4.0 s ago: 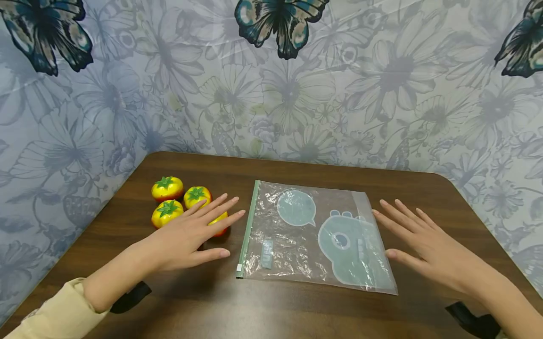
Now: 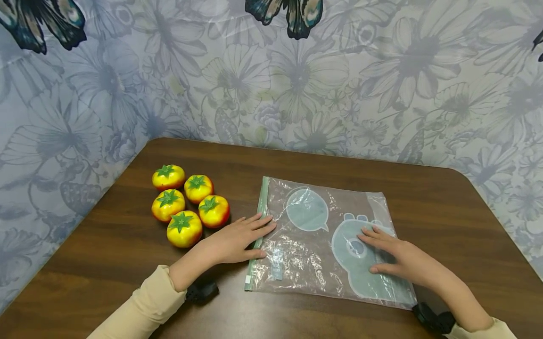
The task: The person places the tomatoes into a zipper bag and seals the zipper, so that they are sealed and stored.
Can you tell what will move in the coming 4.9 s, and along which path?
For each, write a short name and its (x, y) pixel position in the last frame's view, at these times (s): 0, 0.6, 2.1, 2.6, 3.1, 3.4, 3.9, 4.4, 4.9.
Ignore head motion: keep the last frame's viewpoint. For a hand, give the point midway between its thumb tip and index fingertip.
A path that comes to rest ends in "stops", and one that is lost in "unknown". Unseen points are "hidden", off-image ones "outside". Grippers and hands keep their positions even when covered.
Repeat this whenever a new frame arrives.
right hand: (365, 254) (349, 253) (358, 247) (355, 245) (287, 211) (261, 218) (279, 227) (287, 226) (288, 205)

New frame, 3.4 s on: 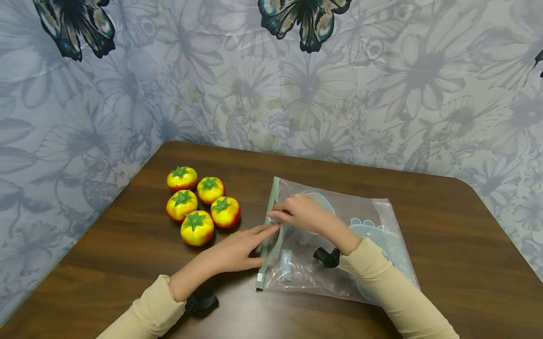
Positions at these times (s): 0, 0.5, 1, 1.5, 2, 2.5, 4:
clear zipper bag with green strip: (335, 241) (338, 239) (336, 234) (338, 238) (338, 238) (340, 237) (342, 229)
left hand: (272, 245) (274, 247) (270, 250) (271, 246) (253, 232) (196, 223) (208, 226)
right hand: (271, 219) (289, 228) (296, 227) (297, 208) (296, 210) (296, 210) (298, 205)

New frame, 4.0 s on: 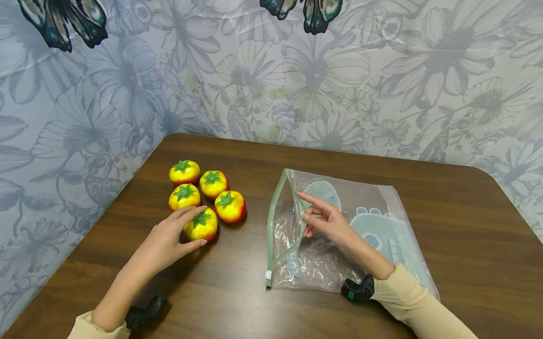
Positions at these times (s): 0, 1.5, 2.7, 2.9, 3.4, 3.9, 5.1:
yellow-red tomato: (200, 226) (280, 232) (287, 229) (288, 227) (293, 226) (299, 228) (307, 225)
left hand: (203, 226) (282, 234) (288, 237) (290, 235) (287, 227) (288, 231) (297, 227)

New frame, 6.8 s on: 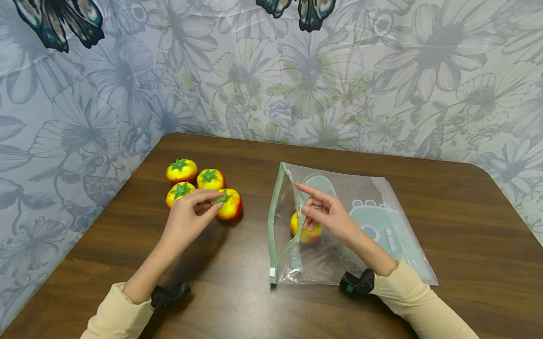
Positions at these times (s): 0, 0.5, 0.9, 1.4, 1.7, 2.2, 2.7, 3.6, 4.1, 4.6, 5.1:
yellow-red tomato: (227, 204) (227, 204) (227, 204) (236, 204) (238, 204) (241, 205) (255, 208) (277, 221) (281, 223) (285, 225) (285, 225)
left hand: (222, 202) (217, 204) (223, 203) (233, 205) (235, 205) (239, 206) (253, 211) (275, 224) (280, 226) (283, 226) (278, 226)

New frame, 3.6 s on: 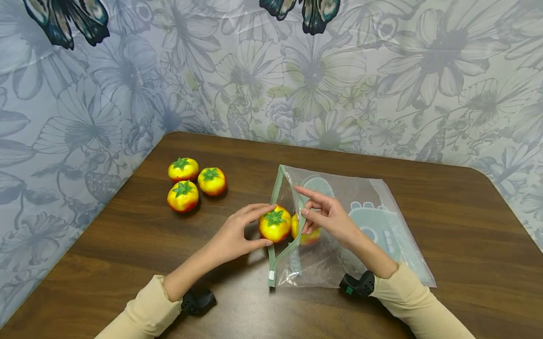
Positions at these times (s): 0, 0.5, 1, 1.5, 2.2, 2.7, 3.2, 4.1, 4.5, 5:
clear zipper bag with green strip: (342, 230) (344, 229) (348, 231) (347, 232) (345, 233) (343, 240) (341, 243) (341, 246) (345, 243) (347, 239)
yellow-red tomato: (275, 224) (279, 225) (283, 228) (283, 228) (287, 228) (297, 235) (304, 237) (315, 235) stops
left hand: (273, 227) (278, 229) (281, 229) (276, 228) (280, 228) (284, 237) (287, 242) (257, 219) (205, 193) (179, 186)

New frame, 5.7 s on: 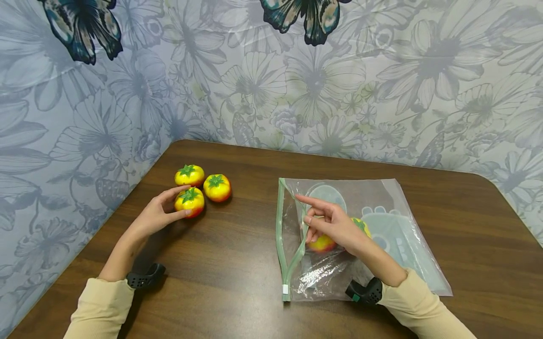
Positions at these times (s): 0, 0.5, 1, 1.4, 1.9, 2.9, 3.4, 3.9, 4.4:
yellow-red tomato: (189, 202) (191, 203) (202, 205) (221, 208) (259, 217) (290, 236) (290, 237) (289, 237) (298, 235)
left hand: (188, 199) (190, 200) (200, 203) (220, 210) (260, 218) (294, 236) (292, 238) (276, 236) (287, 234)

